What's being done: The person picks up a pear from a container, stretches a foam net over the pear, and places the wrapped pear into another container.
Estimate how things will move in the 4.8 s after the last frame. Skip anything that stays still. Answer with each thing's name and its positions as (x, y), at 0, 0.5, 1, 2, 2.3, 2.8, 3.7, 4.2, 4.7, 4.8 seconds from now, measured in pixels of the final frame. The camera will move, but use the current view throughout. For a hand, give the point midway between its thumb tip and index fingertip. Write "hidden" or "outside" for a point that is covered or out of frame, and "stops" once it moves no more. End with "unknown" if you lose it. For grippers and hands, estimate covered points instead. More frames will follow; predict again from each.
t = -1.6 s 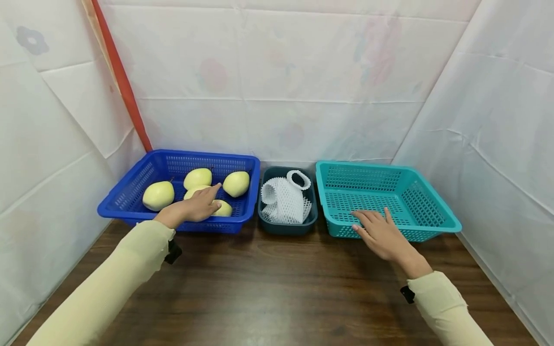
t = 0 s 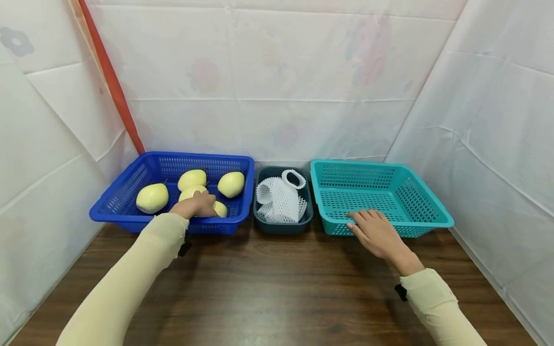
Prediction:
yellow pear: (217, 209) (215, 203) (213, 192) (229, 194) (241, 197) (272, 209) (278, 217) (278, 218) (281, 226) (282, 228)
left hand: (208, 211) (208, 202) (206, 191) (224, 194) (237, 197) (268, 209) (274, 217) (274, 218) (277, 228) (277, 230)
right hand: (340, 222) (341, 222) (341, 222) (337, 216) (315, 209) (274, 203) (273, 211) (273, 213) (279, 222) (278, 224)

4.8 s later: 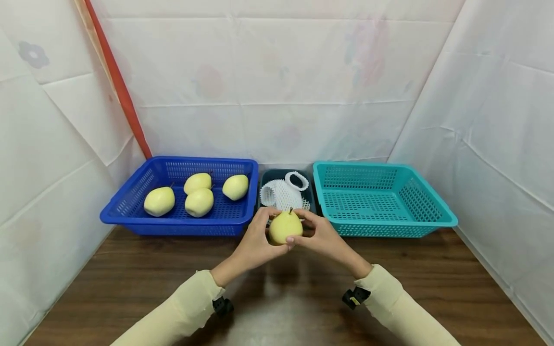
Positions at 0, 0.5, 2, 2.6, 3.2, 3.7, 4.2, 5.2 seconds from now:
yellow pear: (286, 229) (285, 240) (284, 246) stops
left hand: (281, 231) (279, 244) (276, 252) stops
right hand: (282, 225) (279, 239) (277, 248) (282, 244) (293, 217) (288, 205) (279, 212) (290, 188)

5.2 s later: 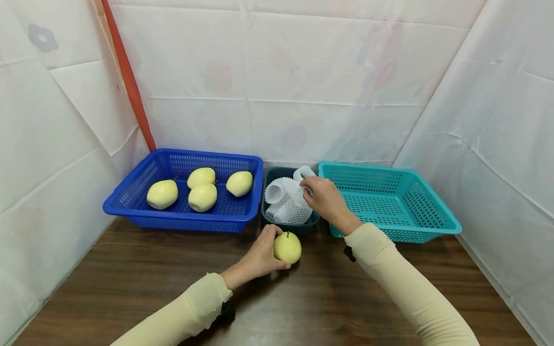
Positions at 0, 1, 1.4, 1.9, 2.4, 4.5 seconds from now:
white foam net sleeve: (295, 199) (299, 187) (303, 194) (311, 200) (310, 207) (280, 225)
left hand: (279, 252) (278, 252) (278, 252) (279, 250) (274, 218) unknown
right hand: (295, 188) (305, 168) (310, 171) (323, 178) (323, 186) (295, 219)

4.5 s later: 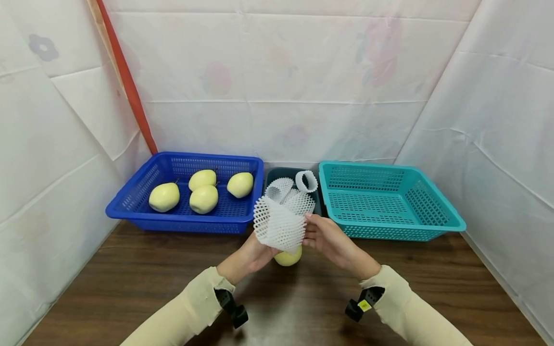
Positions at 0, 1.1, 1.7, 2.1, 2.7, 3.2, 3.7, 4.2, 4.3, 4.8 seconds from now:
yellow pear: (287, 255) (287, 255) (287, 255) (287, 255) (287, 248) (288, 244) (289, 237) (290, 229) stops
white foam net sleeve: (280, 226) (287, 236) (287, 241) (287, 245) (286, 244) (287, 240) (288, 232) (288, 226) stops
right hand: (295, 219) (292, 229) (292, 235) (293, 238) (294, 239) (293, 235) (292, 229) (289, 226) (290, 225) (300, 218)

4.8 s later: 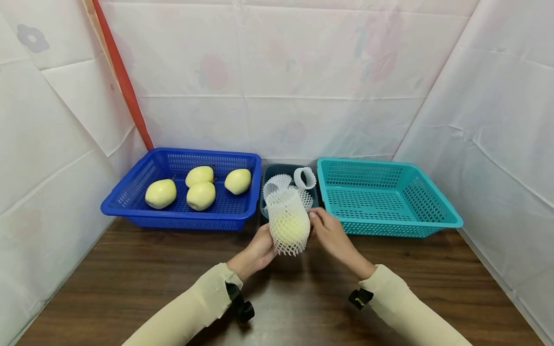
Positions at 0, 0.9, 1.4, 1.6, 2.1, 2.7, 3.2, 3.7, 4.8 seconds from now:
yellow pear: (290, 227) (290, 225) (294, 223) (301, 215) (336, 183) (351, 167) (349, 166) (346, 172) (341, 190)
white foam net sleeve: (288, 222) (289, 221) (292, 219) (299, 210) (333, 176) (346, 161) (344, 164) (342, 172) (337, 189)
left hand: (280, 222) (279, 221) (281, 224) (280, 224) (250, 203) (241, 213) (239, 218) stops
right hand: (298, 215) (279, 222) (285, 220) (292, 212) (325, 183) (341, 167) (343, 166) (341, 173) (336, 188)

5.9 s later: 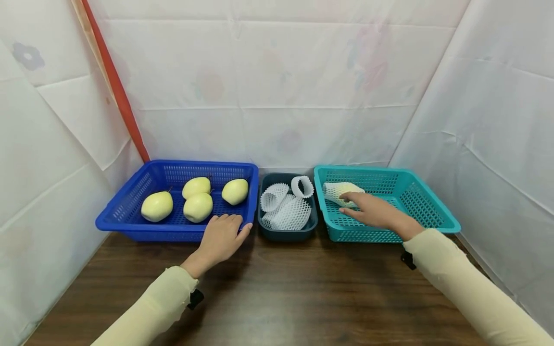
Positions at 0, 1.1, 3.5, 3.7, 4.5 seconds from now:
yellow pear: (197, 207) (197, 207) hidden (199, 208) (207, 198)
right hand: (333, 204) (328, 228) stops

